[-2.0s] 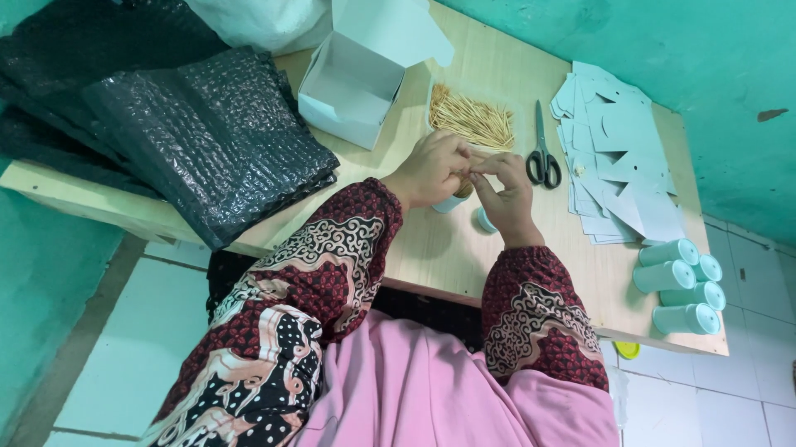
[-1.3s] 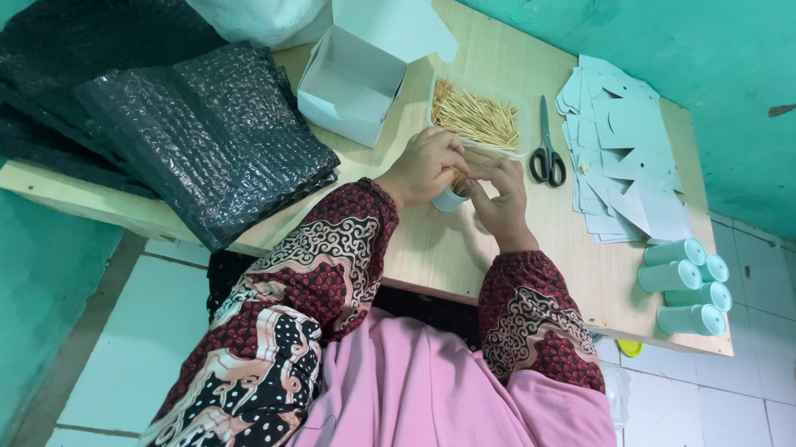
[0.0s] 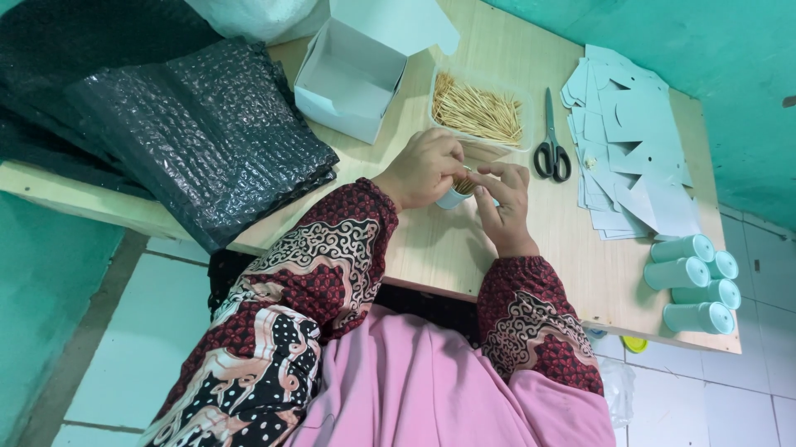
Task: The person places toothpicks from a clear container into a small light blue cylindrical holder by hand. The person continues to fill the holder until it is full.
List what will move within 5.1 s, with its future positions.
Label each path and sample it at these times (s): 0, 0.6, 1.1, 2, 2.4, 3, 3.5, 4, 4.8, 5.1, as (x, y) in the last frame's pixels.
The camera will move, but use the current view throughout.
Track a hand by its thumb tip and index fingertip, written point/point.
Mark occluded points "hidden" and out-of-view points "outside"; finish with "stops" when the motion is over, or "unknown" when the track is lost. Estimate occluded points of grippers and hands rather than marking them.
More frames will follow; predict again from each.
small bunch of toothpicks: hidden hidden hidden hidden (495, 102) (500, 89) (503, 86) (507, 81) (498, 85) (498, 86)
left hand: (448, 171)/(460, 179) (483, 96)/(499, 106) (481, 98)/(486, 105) (471, 91)/(489, 88) (475, 70)/(489, 50) (504, 99)/(501, 99) (497, 96)/(498, 99) (496, 93)/(501, 93) stops
right hand: (480, 187)/(468, 174) (497, 109)/(493, 105) (492, 120)/(495, 110) (493, 119)/(494, 118) (501, 109)/(498, 108) (508, 83)/(503, 84) (509, 84)/(508, 72) (517, 86)/(518, 59) (481, 104)/(514, 53) (481, 102)/(516, 56)

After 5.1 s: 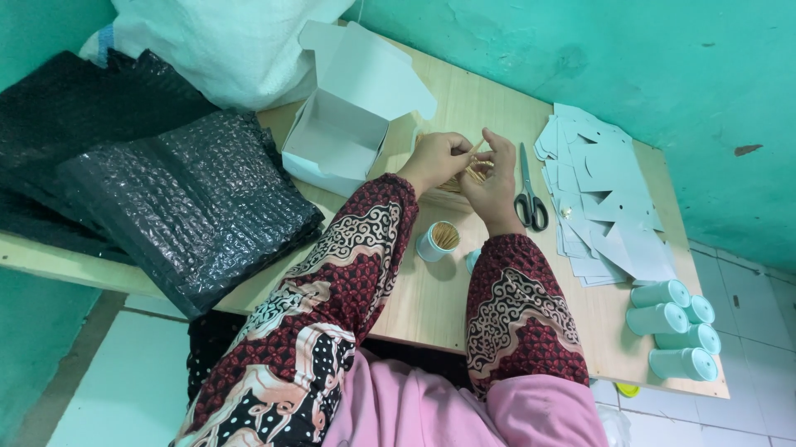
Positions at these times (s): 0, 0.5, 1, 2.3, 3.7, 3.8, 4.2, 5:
small bunch of toothpicks: (474, 153) (474, 151) (473, 150) (474, 152) (473, 151) (474, 150) (473, 151) (489, 169)
left hand: (469, 156)/(473, 155) (472, 155)/(478, 155) (473, 151)/(475, 151) (475, 152)/(475, 150) (478, 154)/(480, 151) (479, 153)/(481, 149) (476, 153)/(477, 150) (488, 181)/(494, 178)
right hand: (460, 167)/(488, 128) (449, 172)/(494, 125) (448, 172)/(492, 126) (448, 169)/(486, 131) (454, 176)/(485, 132) (453, 176)/(486, 133) (453, 175)/(487, 132) (496, 170)/(497, 155)

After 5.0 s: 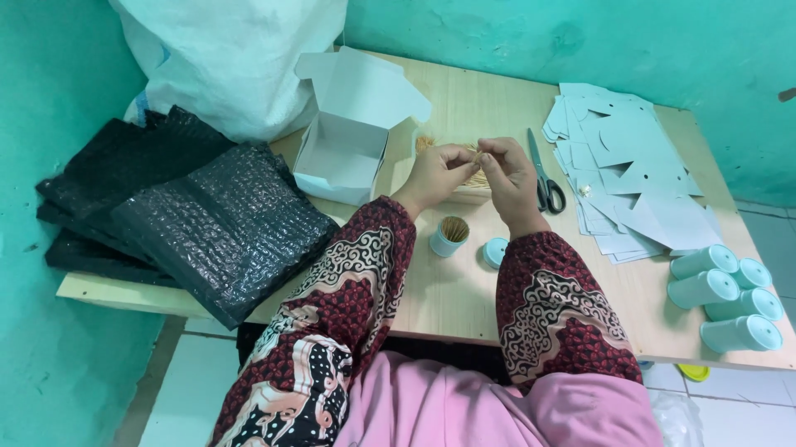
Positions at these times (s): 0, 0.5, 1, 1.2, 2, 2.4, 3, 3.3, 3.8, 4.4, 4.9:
small bunch of toothpicks: (479, 155) (473, 200) (463, 219) (460, 220) (455, 227) (450, 226) (455, 226) (457, 226) hidden hidden hidden
left hand: (480, 167)/(485, 163) (474, 204)/(480, 198) (445, 221)/(472, 218) (440, 223)/(462, 219) (439, 227)/(453, 227) (432, 218)/(454, 219) (433, 218)/(455, 224) (437, 224)/(455, 232) (447, 176)/(468, 178) (457, 147)/(463, 147) (455, 136)/(463, 122)
right hand: (485, 155)/(483, 141) (474, 194)/(477, 192) (468, 211)/(472, 209) (465, 213)/(469, 211) (453, 223)/(456, 219) (451, 227)/(455, 225) (472, 222)/(459, 218) (470, 224)/(458, 220) (493, 171)/(487, 165) (463, 165)/(469, 159) (475, 159)/(472, 156)

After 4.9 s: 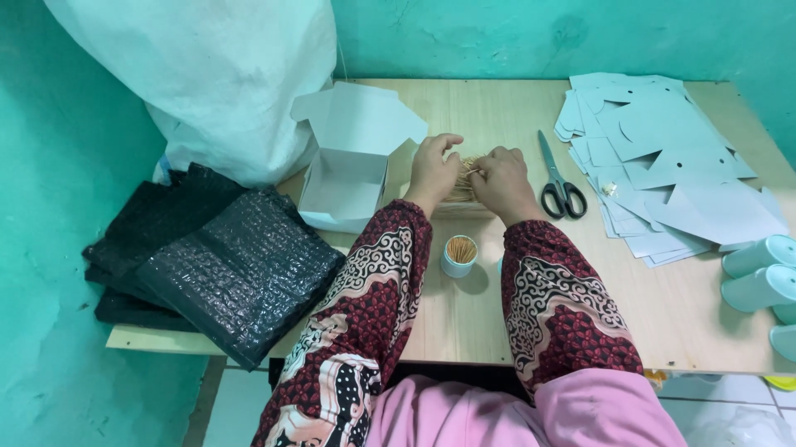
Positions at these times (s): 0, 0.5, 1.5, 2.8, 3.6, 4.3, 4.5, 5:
small bunch of toothpicks: (469, 165) (464, 156) (476, 160) (473, 166) (480, 168) (481, 183) (483, 204) (464, 240)
left hand: (453, 154)/(460, 139) (448, 154)/(446, 149) (476, 159)/(477, 161) (475, 161)/(477, 167) (479, 172)/(483, 172) (475, 186)/(488, 181) (467, 211)/(489, 200) (443, 247)/(467, 238)
right hand: (477, 175)/(475, 172) (482, 163)/(479, 162) (479, 168)/(474, 171) (462, 193)/(473, 142) (481, 167)/(480, 157) (488, 173)/(488, 170) (490, 193)/(491, 192) (469, 234)/(470, 234)

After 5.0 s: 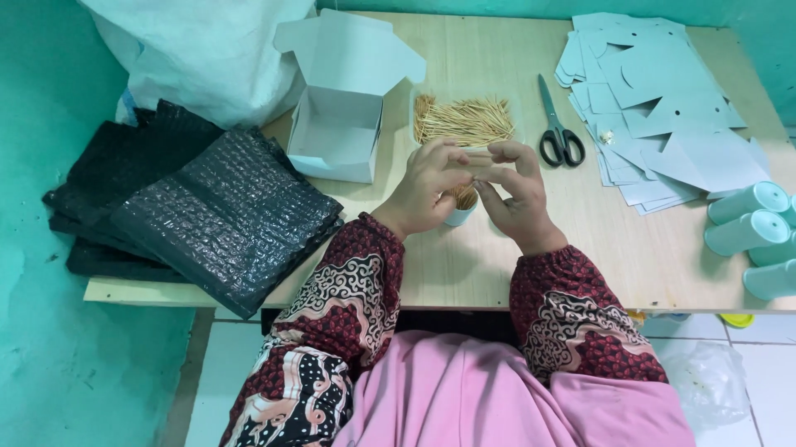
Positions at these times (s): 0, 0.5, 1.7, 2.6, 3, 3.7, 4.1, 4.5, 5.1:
left hand: (446, 194)/(472, 184) (439, 195)/(465, 189) (432, 184)/(458, 188) (435, 186)/(460, 187) (433, 187)/(460, 187) (466, 105)/(468, 106) (457, 117)/(452, 123) (451, 115)/(445, 122) (460, 97)/(457, 92)
right hand: (476, 178)/(478, 177) (466, 182)/(468, 179) (479, 186)/(464, 182) (484, 185)/(470, 185) (485, 186)/(462, 190) (494, 118)/(489, 118) (477, 133)/(483, 131) (478, 130)/(486, 129) (491, 102)/(495, 101)

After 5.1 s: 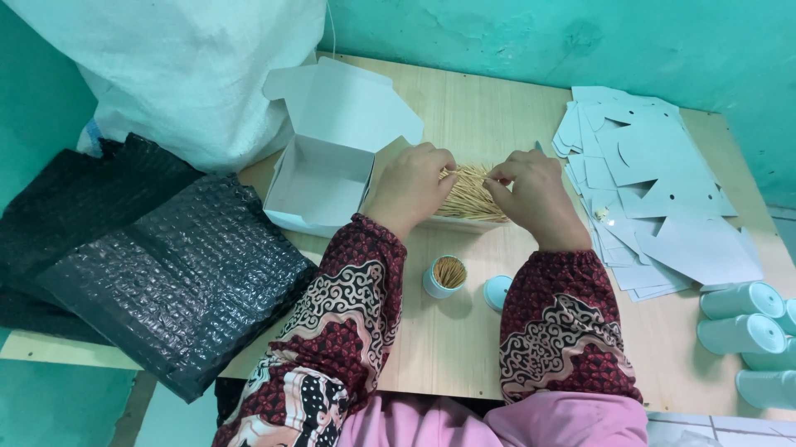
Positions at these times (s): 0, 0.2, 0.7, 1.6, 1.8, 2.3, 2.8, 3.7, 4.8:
small bunch of toothpicks: (470, 175) (480, 172) (472, 165) (477, 155) (475, 151) (470, 153) (487, 162) (492, 171) (500, 183)
left hand: (454, 176)/(452, 169) (464, 168)/(451, 136) (469, 153)/(475, 161) (478, 151)/(483, 153) (479, 149)/(484, 150) (474, 156)/(477, 158) (487, 166)/(494, 166) (494, 173)/(501, 167) (495, 198)/(502, 193)
right hand: (486, 183)/(490, 182) (490, 174)/(492, 175) (479, 171)/(478, 168) (483, 168)/(478, 161) (484, 167)/(478, 159) (493, 161)/(492, 146) (492, 153)/(490, 153) (483, 202)/(494, 126) (503, 181)/(502, 171)

